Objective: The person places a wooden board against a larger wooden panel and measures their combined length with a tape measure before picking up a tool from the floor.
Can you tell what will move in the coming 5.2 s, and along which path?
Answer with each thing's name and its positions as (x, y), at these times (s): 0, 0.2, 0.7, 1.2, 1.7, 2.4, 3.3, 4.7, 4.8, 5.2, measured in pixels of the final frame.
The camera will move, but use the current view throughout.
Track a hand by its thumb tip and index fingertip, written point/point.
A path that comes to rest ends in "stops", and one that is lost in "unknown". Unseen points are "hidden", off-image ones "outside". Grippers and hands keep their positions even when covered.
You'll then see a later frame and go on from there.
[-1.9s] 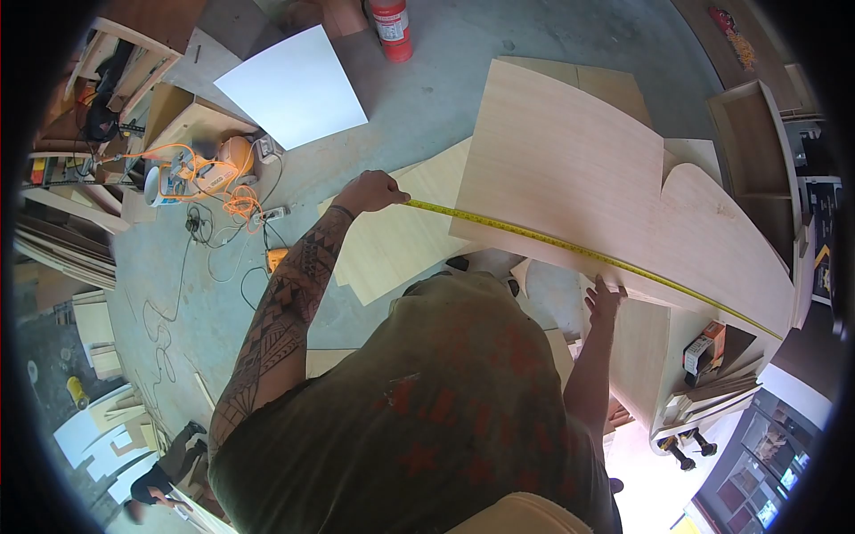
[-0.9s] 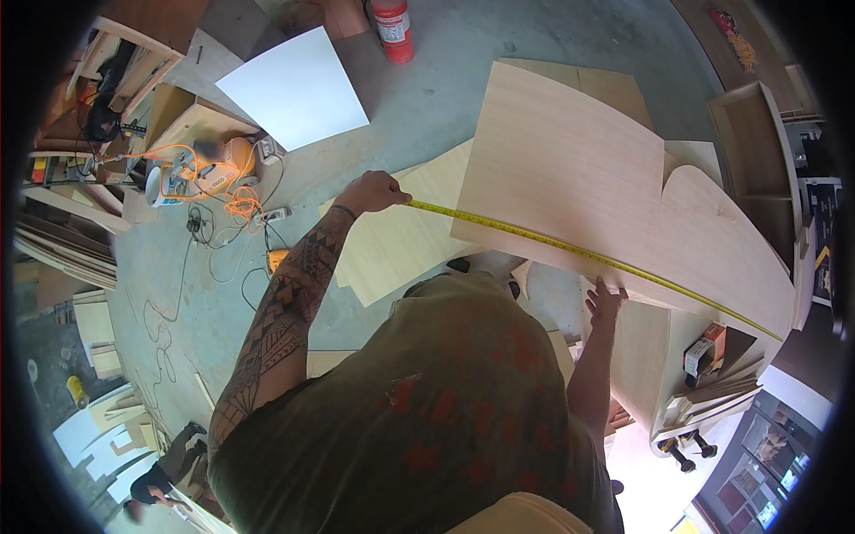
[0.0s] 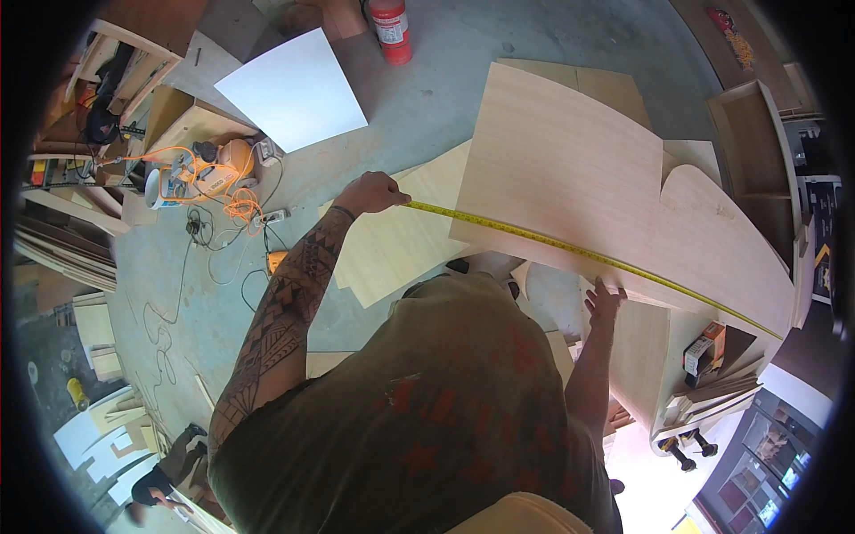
yellow tape measure: (406, 203) (409, 204) (411, 205) (411, 205) (413, 203) (410, 203) (405, 214) (555, 278) (573, 284) (601, 307)
left hand: (407, 200)/(392, 202) (410, 203)/(392, 203) (412, 206)/(390, 206) (413, 205)/(392, 205) (413, 204)/(391, 204) (411, 200)/(390, 201) (404, 219)/(394, 216) (526, 268)/(519, 258) (546, 275)/(540, 265) (582, 304)/(576, 296)
right hand: (596, 279)/(617, 286) (596, 278)/(618, 285) (595, 277)/(617, 285) (596, 283)/(614, 293) (553, 325)/(552, 331) (559, 309)/(559, 312) (587, 313)/(584, 313) (699, 310)/(699, 305) (706, 312)/(706, 308) (722, 330)/(723, 327)

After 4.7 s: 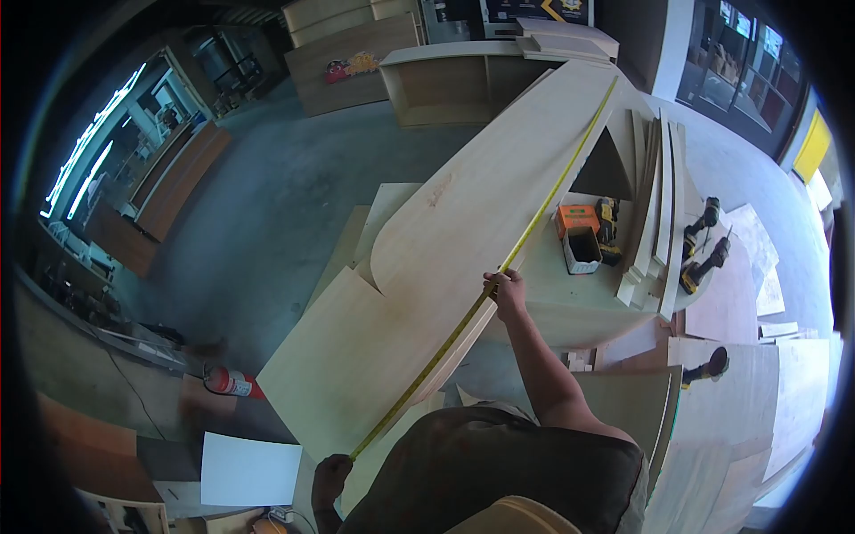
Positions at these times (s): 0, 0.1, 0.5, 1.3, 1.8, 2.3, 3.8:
yellow tape measure: (350, 459) (362, 449) (398, 430) (417, 486) (425, 517) outside outside
left hand: (350, 465)/(349, 461) (362, 455)/(360, 452) (402, 437)/(398, 435) (418, 488)/(418, 485) (428, 519)/(426, 515) outside outside
right hand: (497, 274)/(498, 268) (504, 262)/(505, 256) (539, 230)/(538, 226) (351, 347)/(354, 349) (318, 440)/(325, 440) (311, 518)/(317, 517) outside

